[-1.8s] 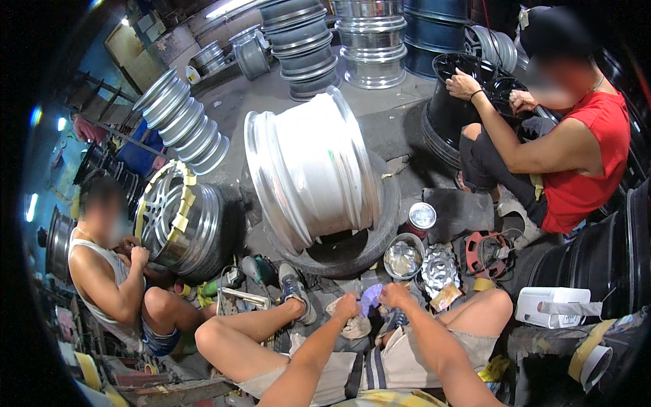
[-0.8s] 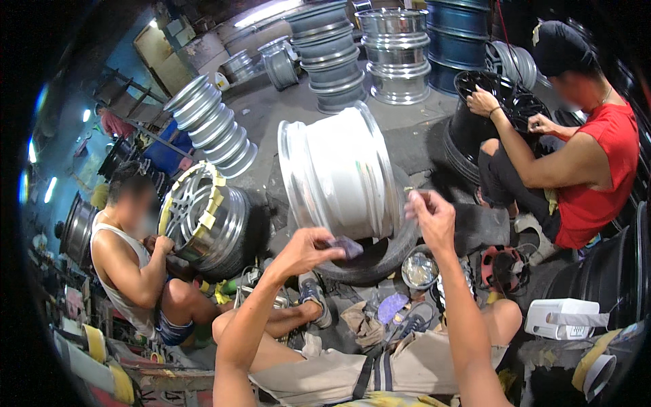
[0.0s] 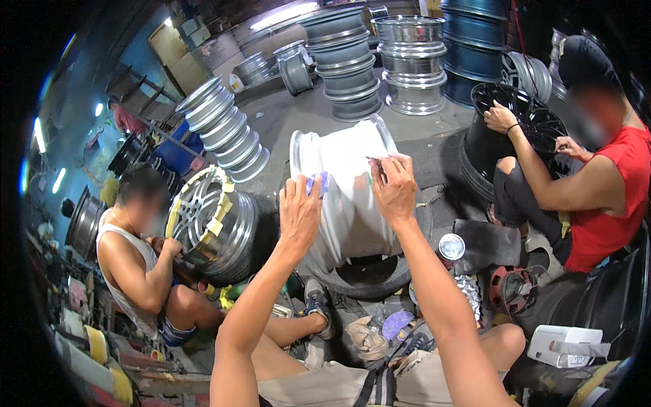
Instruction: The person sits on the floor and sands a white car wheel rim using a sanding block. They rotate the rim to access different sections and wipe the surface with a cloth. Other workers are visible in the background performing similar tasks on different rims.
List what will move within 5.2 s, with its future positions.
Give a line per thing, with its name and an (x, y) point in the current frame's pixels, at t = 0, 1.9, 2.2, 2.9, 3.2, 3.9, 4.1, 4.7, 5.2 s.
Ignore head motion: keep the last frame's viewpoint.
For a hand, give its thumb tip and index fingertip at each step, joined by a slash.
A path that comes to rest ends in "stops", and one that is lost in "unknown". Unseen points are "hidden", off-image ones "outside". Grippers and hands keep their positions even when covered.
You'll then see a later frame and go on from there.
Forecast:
folded purple sandpaper: (317, 184) (319, 162) (315, 160) (342, 214) (342, 205) (337, 190) (337, 207) (337, 206) (336, 184)
left hand: (317, 196)/(319, 175) (324, 178)/(318, 164) (319, 171)/(314, 161) (343, 226)/(342, 207) (341, 221)/(343, 197) (336, 212)/(339, 187) (336, 228)/(335, 212) (335, 228)/(336, 208) (338, 209)/(336, 189)

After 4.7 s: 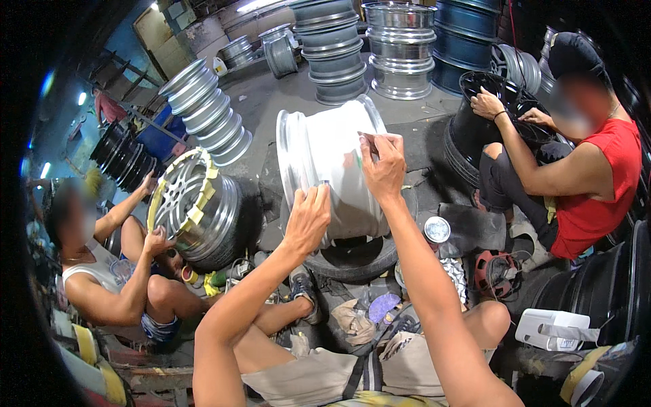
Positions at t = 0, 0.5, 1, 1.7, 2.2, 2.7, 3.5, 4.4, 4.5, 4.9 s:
folded purple sandpaper: (323, 186) (323, 164) (323, 193) (325, 194) (327, 176) (329, 205) (331, 201) (330, 169) (329, 181) (331, 192)
left hand: (322, 209)/(323, 188) (325, 189)/(323, 169) (324, 213)/(324, 190) (323, 210)/(323, 186) (327, 198)/(329, 172) (327, 215)/(330, 191) (329, 219)/(336, 192) (331, 189)/(330, 166) (330, 202)/(330, 178) (331, 216)/(331, 194)

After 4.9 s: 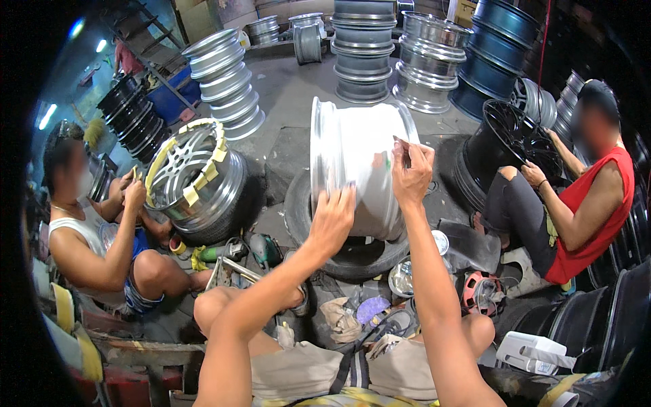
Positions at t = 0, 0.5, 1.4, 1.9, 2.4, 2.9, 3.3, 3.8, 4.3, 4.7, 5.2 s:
folded purple sandpaper: (350, 188) (350, 201) (351, 169) (349, 239) (340, 232) (335, 240) (346, 237) (374, 239) (412, 243) (406, 239) (381, 200)
small reddish-brown sanding block: (403, 151) (401, 151) (401, 151) (380, 185) (356, 223) (353, 235) (364, 231) (392, 227) (362, 205) (330, 150) (277, 150)
left hand: (345, 212)/(350, 190) (348, 217)/(349, 195) (348, 190)/(353, 166) (343, 241)/(348, 238) (339, 233)/(342, 233) (332, 240)/(336, 241) (346, 236)/(347, 241) (381, 237)/(380, 239) (369, 198)/(354, 204) (332, 140)/(337, 135) (287, 140)/(289, 143)
right hand: (398, 147)/(401, 143) (398, 146)/(400, 141) (397, 147)/(398, 142) (386, 212)/(382, 215) (365, 196)/(372, 206) (362, 215)/(382, 220) (370, 238)/(365, 233) (394, 238)/(392, 241) (412, 236)/(413, 230) (401, 233)/(409, 229) (377, 199)/(382, 188)

